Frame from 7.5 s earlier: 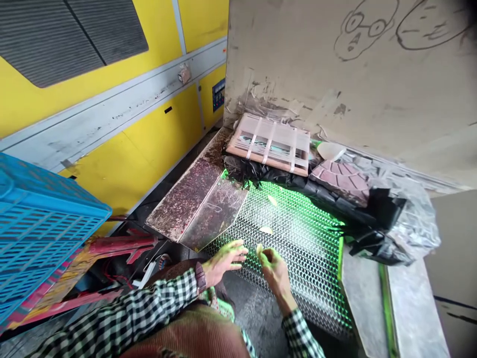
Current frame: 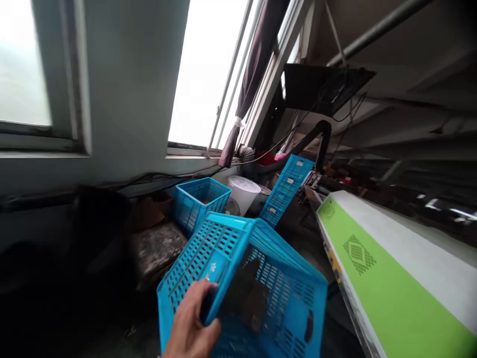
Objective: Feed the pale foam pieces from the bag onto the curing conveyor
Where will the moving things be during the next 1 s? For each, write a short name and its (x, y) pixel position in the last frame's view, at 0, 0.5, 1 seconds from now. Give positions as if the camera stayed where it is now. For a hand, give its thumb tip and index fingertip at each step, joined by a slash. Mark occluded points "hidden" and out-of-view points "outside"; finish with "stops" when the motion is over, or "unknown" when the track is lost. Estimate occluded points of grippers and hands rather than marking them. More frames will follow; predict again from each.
blue plastic crate: (242, 293) (215, 185) (211, 172)
left hand: (208, 314)/(213, 287) (206, 177)/(199, 173) (205, 163)/(201, 162)

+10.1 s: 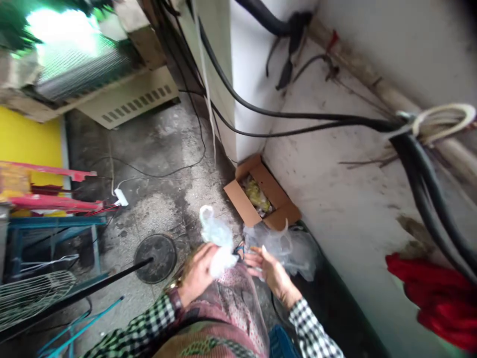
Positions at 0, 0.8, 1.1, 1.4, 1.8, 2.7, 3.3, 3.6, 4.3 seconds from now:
clear plastic bag: (218, 242) (97, 180) (63, 156) (3, 132) outside outside outside outside outside
right hand: (262, 246)/(252, 248) (92, 167)/(114, 172) (107, 140)/(124, 140) (17, 120)/(15, 102) outside outside outside outside outside

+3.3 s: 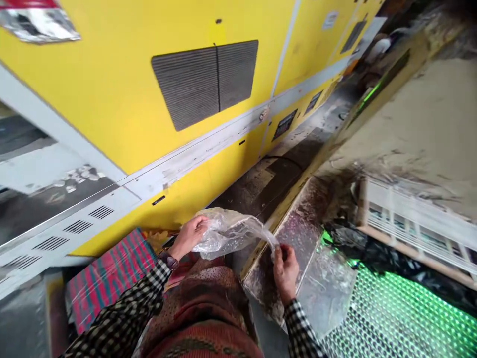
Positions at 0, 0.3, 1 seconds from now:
clear plastic bag: (230, 233) (248, 208) (239, 161)
left hand: (208, 225)/(211, 224) (236, 184)/(239, 185) (225, 145)/(228, 148)
right hand: (278, 246)/(278, 247) (278, 243)/(276, 245) (265, 179)/(267, 186)

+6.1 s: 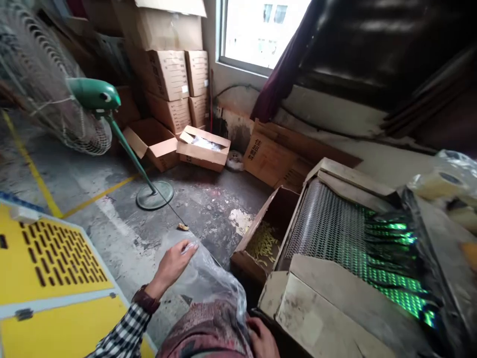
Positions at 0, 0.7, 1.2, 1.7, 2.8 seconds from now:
clear plastic bag: (209, 278) (235, 204) (248, 172) (254, 167) (259, 171)
left hand: (197, 246)/(190, 256) (255, 203)/(246, 209) (255, 149)/(252, 150) (241, 158)/(236, 160) (253, 160)/(249, 164)

